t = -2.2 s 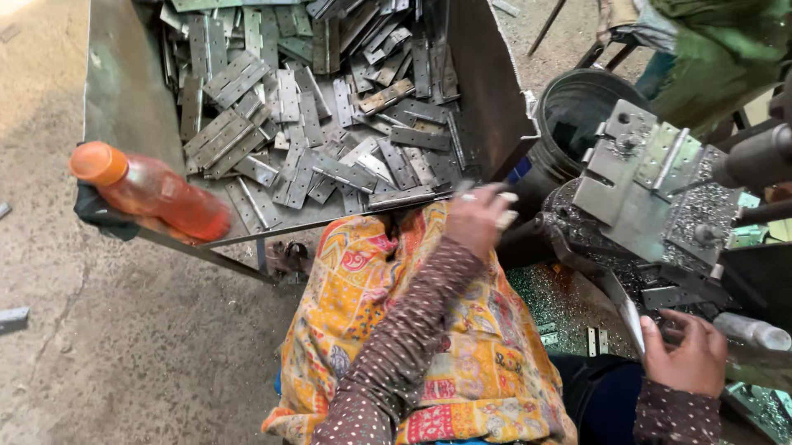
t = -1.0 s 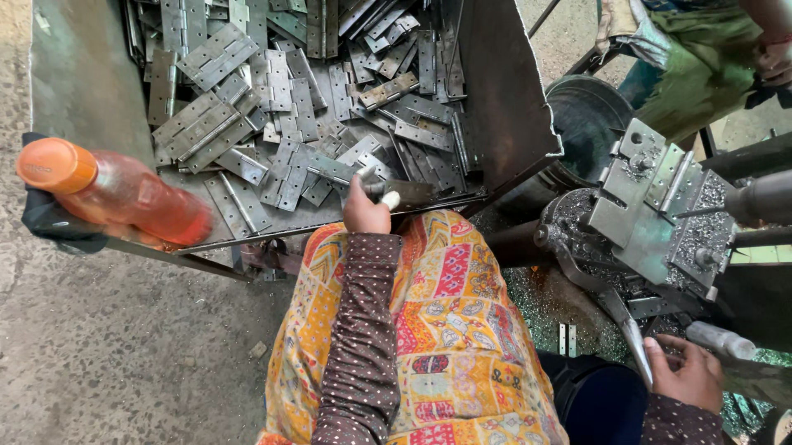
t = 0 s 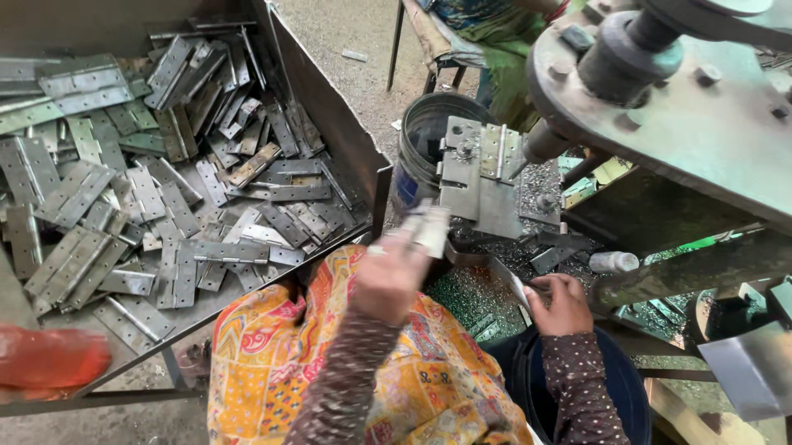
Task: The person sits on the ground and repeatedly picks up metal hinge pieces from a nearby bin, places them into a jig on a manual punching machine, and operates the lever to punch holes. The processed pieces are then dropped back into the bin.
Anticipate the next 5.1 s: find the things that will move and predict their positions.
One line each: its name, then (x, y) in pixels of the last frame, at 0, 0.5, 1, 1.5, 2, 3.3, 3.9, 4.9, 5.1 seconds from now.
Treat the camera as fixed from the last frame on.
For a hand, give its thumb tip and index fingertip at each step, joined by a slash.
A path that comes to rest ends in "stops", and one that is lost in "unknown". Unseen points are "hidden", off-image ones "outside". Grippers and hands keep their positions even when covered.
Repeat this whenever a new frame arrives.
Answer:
steel hinge: (427, 231) (509, 205) (510, 204) (507, 203) (502, 187) (510, 155) (512, 238) (506, 212) (505, 206)
metal machine lever handle: (520, 290) (523, 290) (504, 321) (502, 324) (509, 317) (506, 327) (539, 301) (539, 298) (521, 290)
left hand: (412, 259)/(415, 247) (502, 240)/(500, 222) (496, 236)/(493, 226) (498, 236)/(494, 225) (497, 220)/(493, 213) (500, 195)/(494, 194) (506, 270)/(503, 250) (509, 242)/(494, 219) (502, 230)/(496, 213)
right hand: (528, 290)/(538, 283) (529, 299)/(543, 287) (496, 334)/(516, 328) (496, 334)/(510, 328) (501, 329)/(520, 321) (499, 334)/(515, 333) (549, 281)/(567, 271) (555, 280)/(567, 274) (527, 299)/(549, 284)

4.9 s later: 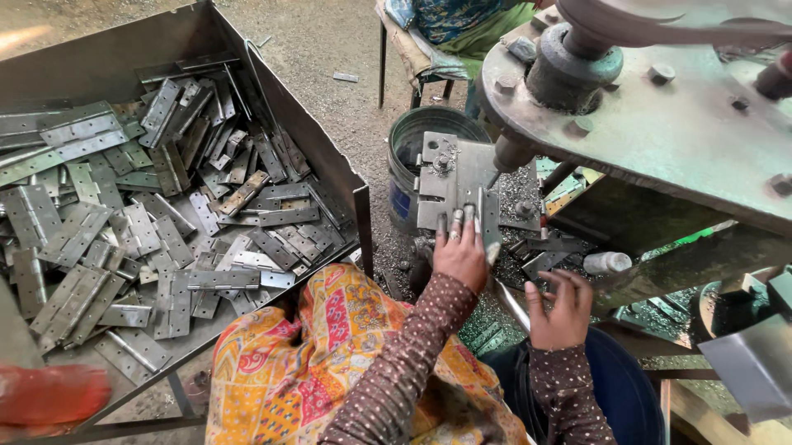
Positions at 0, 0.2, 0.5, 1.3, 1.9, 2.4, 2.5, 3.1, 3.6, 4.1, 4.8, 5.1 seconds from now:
steel hinge: (481, 218) (481, 210) (482, 208) (478, 196) (481, 175) (482, 161) (483, 157) (487, 145) stops
steel hinge: hidden hidden hidden hidden hidden hidden hidden hidden (188, 267) (189, 267) (221, 271) (212, 268)
metal machine lever handle: (512, 304) (500, 295) (492, 328) (495, 325) (497, 323) (491, 331) (494, 328) (517, 280) (536, 262) (536, 261) (535, 270) (538, 267)
left hand: (484, 248)/(469, 226) (476, 236)/(471, 219) (474, 240)/(469, 228) (473, 236)/(468, 229) (475, 225)/(471, 217) (475, 203)/(470, 196) (477, 203)/(472, 196) (290, 262)/(279, 251) (208, 271)/(219, 258) (209, 273)/(218, 261) (222, 287)/(211, 275) (213, 280)/(195, 278)
right hand: (527, 285)/(541, 278) (506, 305)/(528, 287) (482, 345)/(499, 336) (489, 342)/(509, 330) (488, 338)/(510, 327) (486, 341)/(504, 328) (487, 340)/(504, 328) (523, 271)/(539, 264) (543, 253)/(553, 246) (539, 251)/(553, 245) (538, 254)/(547, 250) (539, 249)/(546, 247)

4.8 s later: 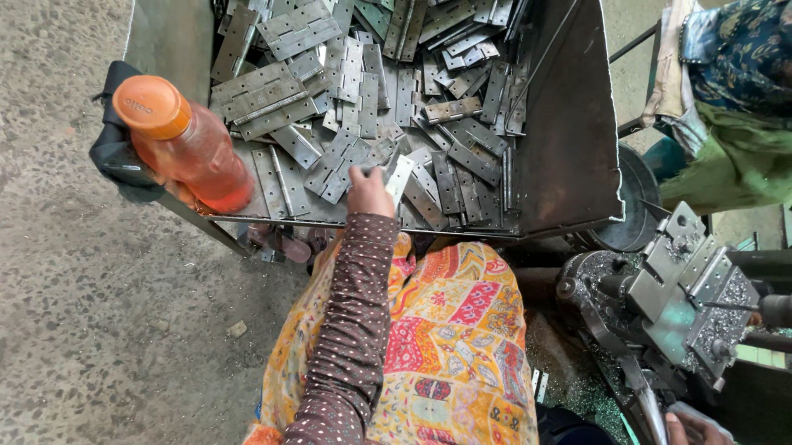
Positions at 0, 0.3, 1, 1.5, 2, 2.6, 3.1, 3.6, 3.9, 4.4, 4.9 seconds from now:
steel hinge: (394, 173) (388, 163) (398, 158) (514, 201) (721, 353) (706, 339) (703, 339) (693, 336) (687, 313) (697, 313) (696, 322)
metal machine lever handle: (651, 409) (655, 409) (649, 417) (666, 441) (677, 443) (599, 419) (606, 407) (584, 411) (593, 408) (607, 402) (580, 417)
left hand: (382, 188)/(383, 169) (380, 175)/(367, 159) (374, 177)/(382, 156) (478, 216)/(499, 201) (699, 391)/(709, 373) (673, 363)/(670, 346) (670, 361)/(668, 348) (662, 357)/(665, 341) (664, 335)/(659, 325) (665, 338)/(663, 326) (661, 345)/(658, 333)
right hand: (671, 402)/(679, 405) (677, 400)/(679, 401) (670, 404)/(683, 410) (703, 435)/(699, 430) (703, 443)/(696, 435) (588, 425)/(607, 424) (588, 422)/(603, 432) (570, 420)/(587, 423) (577, 415)/(591, 423) (587, 416)/(600, 431) (570, 424)/(584, 425)

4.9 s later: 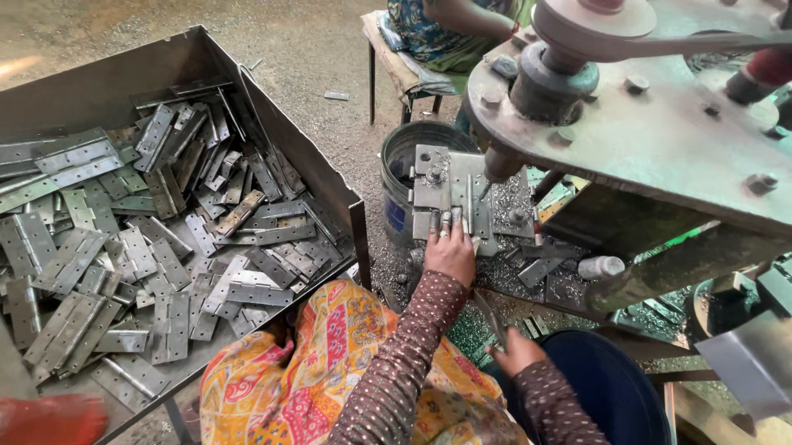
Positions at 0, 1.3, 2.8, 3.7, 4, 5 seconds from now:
steel hinge: (470, 204) (464, 170) (473, 223) (444, 214) (473, 216) (468, 194)
metal machine lever handle: (497, 329) (498, 303) (511, 303) (516, 301) (515, 303) (493, 329)
left hand: (466, 239)/(462, 231) (463, 207)/(459, 206) (471, 260)/(468, 248) (465, 239)/(447, 217) (482, 247)/(471, 222) (466, 224)/(462, 217)
right hand: (491, 342)/(508, 331) (489, 323)/(513, 319) (528, 278)/(542, 269) (542, 278)/(555, 272) (530, 279)/(546, 272) (486, 337)/(503, 331)

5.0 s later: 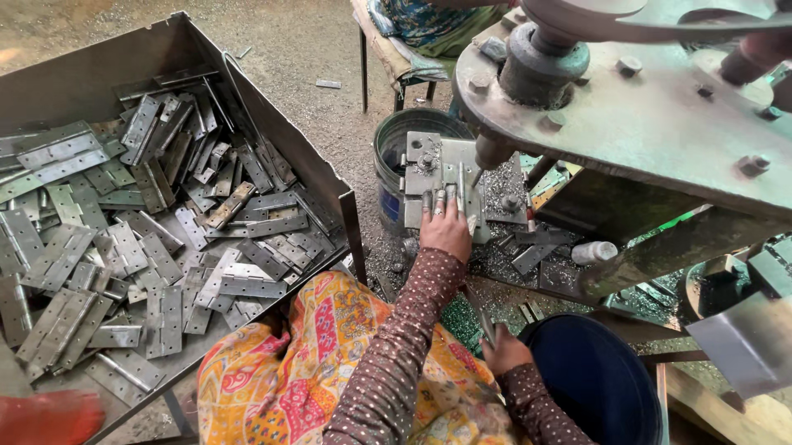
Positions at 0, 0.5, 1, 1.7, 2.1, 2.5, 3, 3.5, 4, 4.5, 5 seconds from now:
steel hinge: (462, 192) (467, 182) (468, 182) (470, 157) (470, 157) (470, 157) (470, 157) (470, 157) (470, 157) (470, 157) (469, 150)
steel hinge: (254, 287) (254, 287) (254, 287) (254, 287) (244, 279) (256, 273) (234, 273) (240, 272) (411, 254) (473, 210) (473, 206)
metal machine lever handle: (488, 328) (498, 303) (496, 315) (509, 305) (519, 282) (523, 282) (505, 288) (496, 290) (503, 294) (508, 289) (501, 300)
left hand: (459, 222)/(456, 214) (466, 230)/(462, 223) (463, 229)/(461, 224) (422, 237)/(418, 221) (256, 276)/(225, 269) (250, 264)/(220, 260) (225, 274)/(227, 258) (232, 279)/(236, 260) (408, 288)/(412, 273) (471, 247)/(469, 231) (470, 245)/(468, 231)
right hand: (481, 336)/(497, 329) (486, 328)/(510, 319) (486, 333)/(509, 323) (509, 306)/(523, 305) (525, 271)/(541, 270) (525, 270)/(543, 268) (508, 278)/(523, 276) (500, 281)/(512, 277) (512, 282)/(522, 280) (515, 283)/(523, 279) (501, 308)/(516, 300)

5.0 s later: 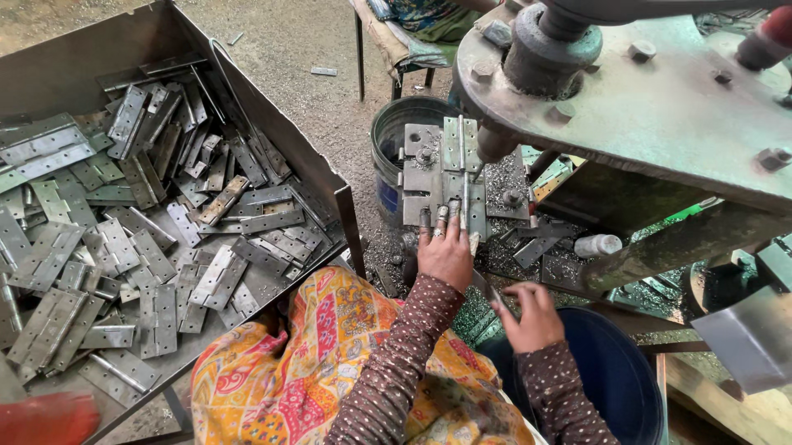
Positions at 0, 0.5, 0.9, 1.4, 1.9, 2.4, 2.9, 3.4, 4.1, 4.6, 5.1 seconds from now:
steel hinge: (465, 205) (465, 202) (463, 189) (460, 173) (458, 160) (459, 162) (473, 243) (426, 207) (464, 205) (462, 210) (461, 188)
metal machine lever handle: (495, 300) (496, 300) (488, 323) (488, 320) (497, 300) (501, 300) (508, 302) (507, 301) (498, 294) (488, 318) (485, 322)
left hand: (463, 246)/(460, 230) (465, 241)/(457, 223) (461, 228)/(456, 220) (459, 218)/(457, 210) (457, 203)/(455, 200) (455, 209)/(454, 204) (454, 250)/(456, 236) (457, 223)/(455, 212) (463, 234)/(456, 215) (460, 238)/(455, 221) (459, 226)/(454, 212)
right hand: (495, 310)/(510, 300) (489, 315)/(508, 314) (481, 337)/(497, 334) (482, 330)/(500, 322) (486, 323)/(509, 318) (492, 308)/(510, 300) (523, 275)/(538, 265) (524, 277)/(536, 268) (504, 286)/(526, 271) (488, 328)/(501, 311) (478, 339)/(493, 332)

